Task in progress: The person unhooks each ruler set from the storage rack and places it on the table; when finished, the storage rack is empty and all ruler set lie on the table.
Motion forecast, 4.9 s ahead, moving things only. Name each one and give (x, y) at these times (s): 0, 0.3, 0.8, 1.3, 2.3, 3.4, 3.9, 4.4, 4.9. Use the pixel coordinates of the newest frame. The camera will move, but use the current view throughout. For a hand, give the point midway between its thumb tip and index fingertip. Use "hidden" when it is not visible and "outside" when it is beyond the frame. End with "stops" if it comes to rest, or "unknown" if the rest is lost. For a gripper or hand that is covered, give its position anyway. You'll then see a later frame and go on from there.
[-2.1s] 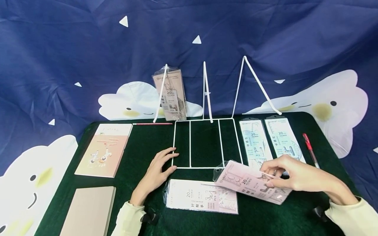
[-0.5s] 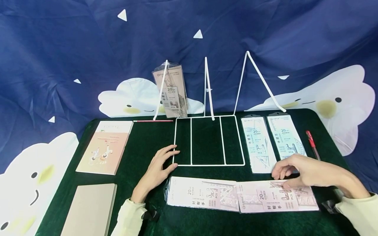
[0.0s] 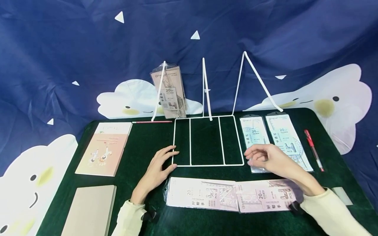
beige ruler set: (169, 92) (169, 92) (169, 92) (169, 92) (170, 93) (170, 106) (168, 115) (167, 123) (164, 131)
left hand: (182, 159) (182, 159) (182, 159) (181, 157) (167, 105) (168, 118) (164, 127) (162, 134) (159, 143)
right hand: (252, 159) (243, 158) stops

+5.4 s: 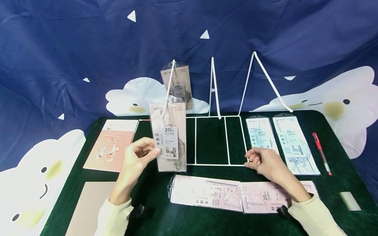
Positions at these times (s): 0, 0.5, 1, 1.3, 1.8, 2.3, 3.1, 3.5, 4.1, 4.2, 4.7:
beige ruler set: (169, 136) (169, 142) (169, 146) (167, 151) (157, 160) (144, 150) (146, 152) (158, 161) stops
left hand: (164, 148) (163, 149) (162, 150) (160, 155) (150, 160) (139, 151) (139, 150) (146, 137) (174, 94) (177, 94) (181, 95)

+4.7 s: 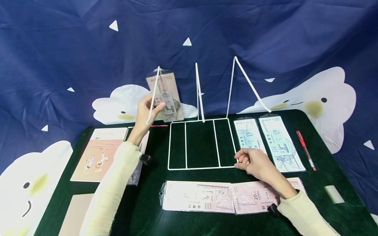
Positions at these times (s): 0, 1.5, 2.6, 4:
beige ruler set: (166, 97) (161, 130) (153, 149) hidden
left hand: (169, 100) (162, 130) (155, 151) unknown

